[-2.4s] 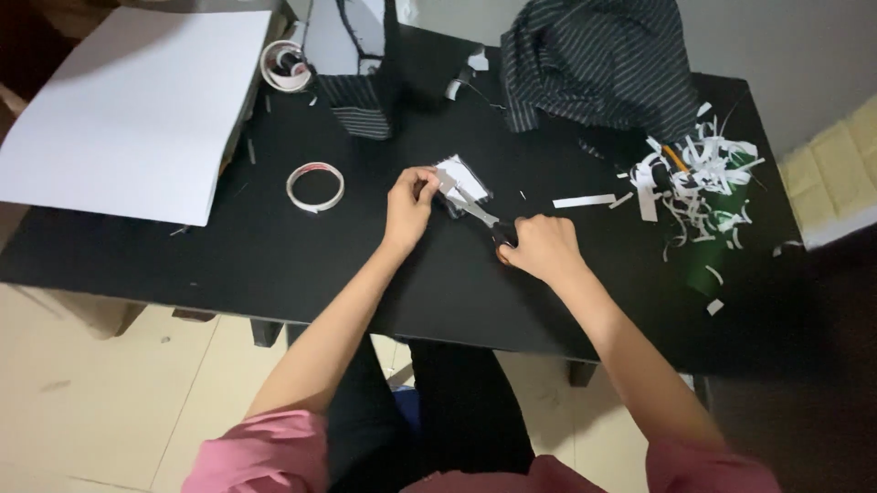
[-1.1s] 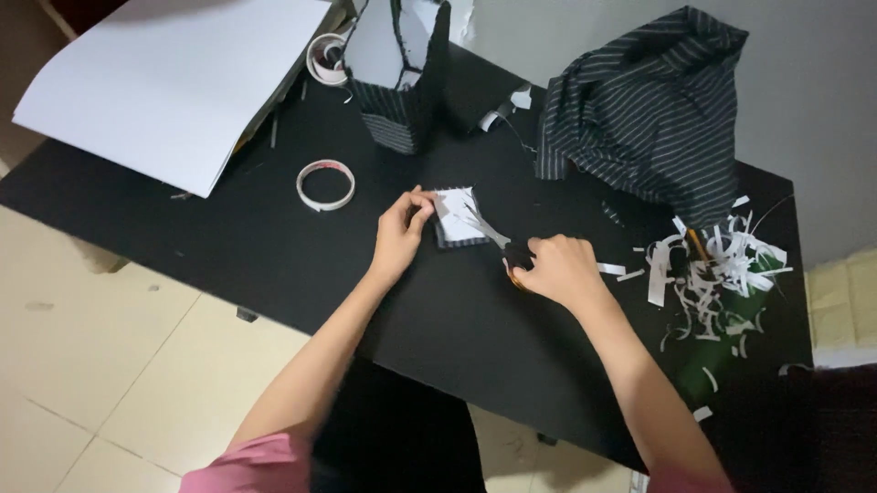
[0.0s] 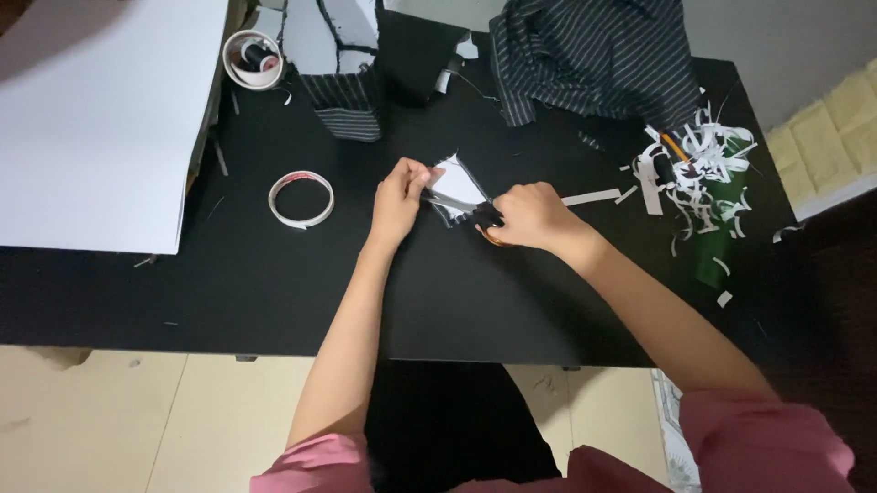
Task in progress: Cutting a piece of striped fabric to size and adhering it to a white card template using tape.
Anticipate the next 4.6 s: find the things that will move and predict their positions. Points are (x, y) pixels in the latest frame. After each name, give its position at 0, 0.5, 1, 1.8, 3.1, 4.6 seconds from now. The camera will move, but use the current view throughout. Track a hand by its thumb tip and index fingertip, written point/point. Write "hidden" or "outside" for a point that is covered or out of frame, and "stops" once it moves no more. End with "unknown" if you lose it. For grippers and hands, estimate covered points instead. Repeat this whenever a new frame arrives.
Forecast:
orange-and-black scissors: (476, 210) (490, 200) (501, 206) (498, 224) (490, 231) (496, 229)
left hand: (431, 172)/(430, 175) (420, 168)/(423, 172) (402, 153)/(404, 192) (343, 141)/(358, 162) (451, 182)/(452, 179) (450, 182)/(450, 185)
right hand: (491, 232)/(507, 220) (498, 226)/(527, 220) (511, 221)/(519, 247) (521, 237)/(527, 259) (511, 245)/(513, 276) (524, 236)/(519, 267)

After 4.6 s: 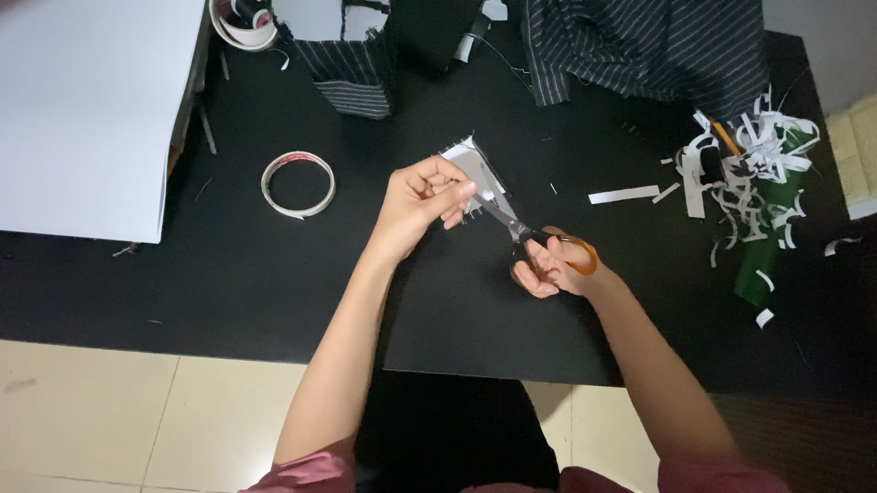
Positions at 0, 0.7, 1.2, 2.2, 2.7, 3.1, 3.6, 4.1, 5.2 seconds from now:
orange-and-black scissors: (518, 230) (514, 219) (514, 222) (618, 164) (607, 182) (621, 162) (508, 251) (511, 223) (528, 234)
small white card covered in striped fabric: (469, 173) (469, 173) (469, 173) (469, 173) (470, 188) (473, 196) (439, 168) (456, 189) (471, 215)
left hand: (472, 185)/(471, 187) (313, 119)/(348, 145) (801, 258)/outside (505, 162)/(509, 131) (467, 179)/(453, 153) (482, 183)/(467, 142) (420, 160)/(403, 132) (424, 146)/(432, 147) (460, 169)/(463, 167)
right hand: (549, 241)/(540, 274) (536, 226)/(534, 271) (528, 221)/(520, 272) (610, 165)/(576, 202) (578, 189)/(577, 217) (559, 190)/(550, 194) (513, 275)/(521, 285) (542, 231)/(547, 282) (569, 271)/(527, 286)

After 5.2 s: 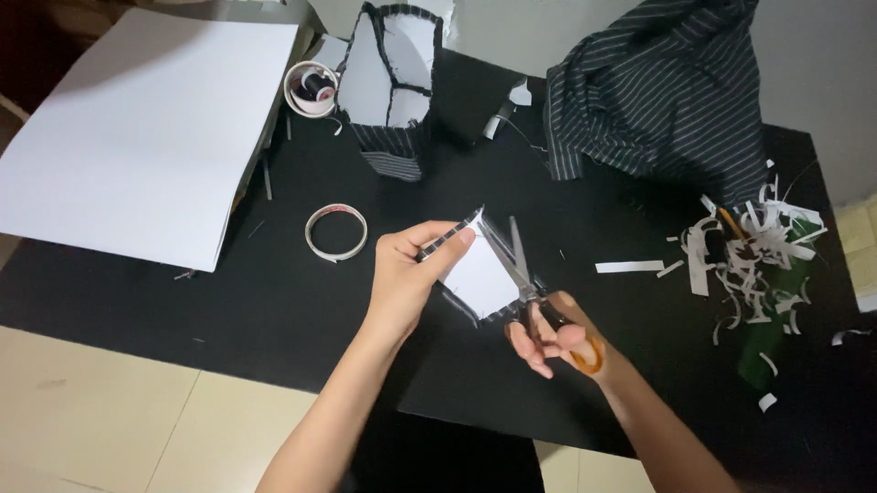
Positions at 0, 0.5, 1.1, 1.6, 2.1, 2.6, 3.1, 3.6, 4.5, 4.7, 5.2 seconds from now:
orange-and-black scissors: (529, 292) (522, 296) (593, 260) (566, 255) (564, 277) stops
small white card covered in striped fabric: (480, 271) (482, 276) (455, 232) (462, 237) (520, 283) (601, 205) (566, 209) (547, 225) (471, 280) (466, 276) (473, 280)
striped fabric-covered organizer box: (391, 96) (391, 96) (391, 96) (391, 96) (391, 96) (391, 96) (390, 90) (425, 200) (479, 240) stops
left hand: (471, 234)/(474, 232) (478, 240)/(481, 238) (415, 202)/(431, 200) (438, 236)/(438, 210) (519, 349)/(549, 338) (409, 294)/(404, 296) (436, 155)/(343, 129) (347, 179)/(365, 171) (433, 274)/(436, 236) (430, 270)/(429, 244) (441, 277)/(433, 265)
right hand: (562, 329)/(526, 338) (521, 334)/(537, 349) (562, 308)/(565, 303) (572, 287)/(600, 265) (558, 281)/(555, 282) (627, 208)/(637, 212) (605, 216)/(606, 215) (568, 227)/(571, 232) (490, 276)/(501, 261) (488, 276)/(500, 269) (485, 279)/(502, 281)

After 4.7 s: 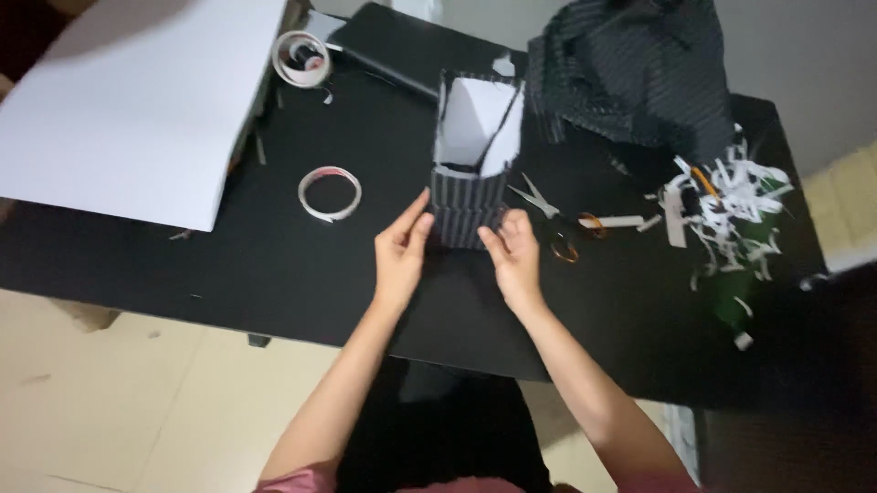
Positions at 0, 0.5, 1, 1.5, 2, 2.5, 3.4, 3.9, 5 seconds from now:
small white card covered in striped fabric: (465, 227) (472, 229) (471, 221) (475, 229) (478, 223) (462, 212) (420, 227) (450, 212) (456, 262)
striped fabric-covered organizer box: (476, 157) (476, 157) (476, 157) (476, 157) (476, 157) (468, 149) (464, 154) (468, 145) (457, 138)
left hand: (431, 216)/(430, 191) (442, 221)/(434, 210) (440, 217)/(436, 209) (449, 228)/(449, 226) (437, 220)/(440, 218) (427, 207)/(427, 197) (395, 209)/(407, 201) (415, 208)/(424, 202) (462, 292)/(472, 278)
right hand: (485, 230)/(497, 221) (484, 229)/(499, 229) (502, 225)/(508, 224) (497, 218)/(501, 213) (520, 208)/(518, 208) (502, 193)/(499, 192) (415, 221)/(426, 219) (450, 179)/(455, 181) (478, 309)/(477, 288)

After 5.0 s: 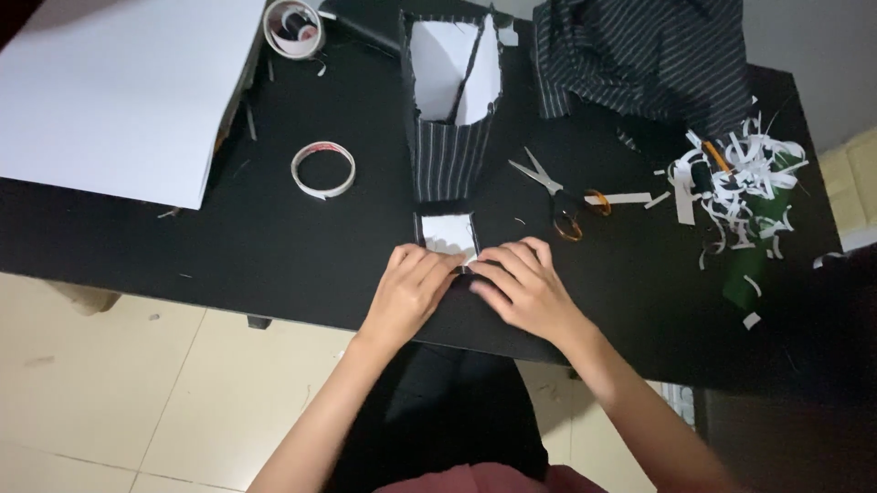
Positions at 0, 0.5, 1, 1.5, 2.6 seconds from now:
small white card covered in striped fabric: (447, 240) (444, 241) (445, 237) (444, 234) (475, 216)
left hand: (453, 271)/(463, 257) (431, 282)/(425, 276) (428, 272)/(423, 276) (427, 266)/(418, 274) (494, 291)/(485, 244)
right hand: (470, 289)/(469, 267) (476, 269)/(473, 270) (477, 263)/(474, 264) (475, 256)/(472, 255) (496, 248)/(498, 250)

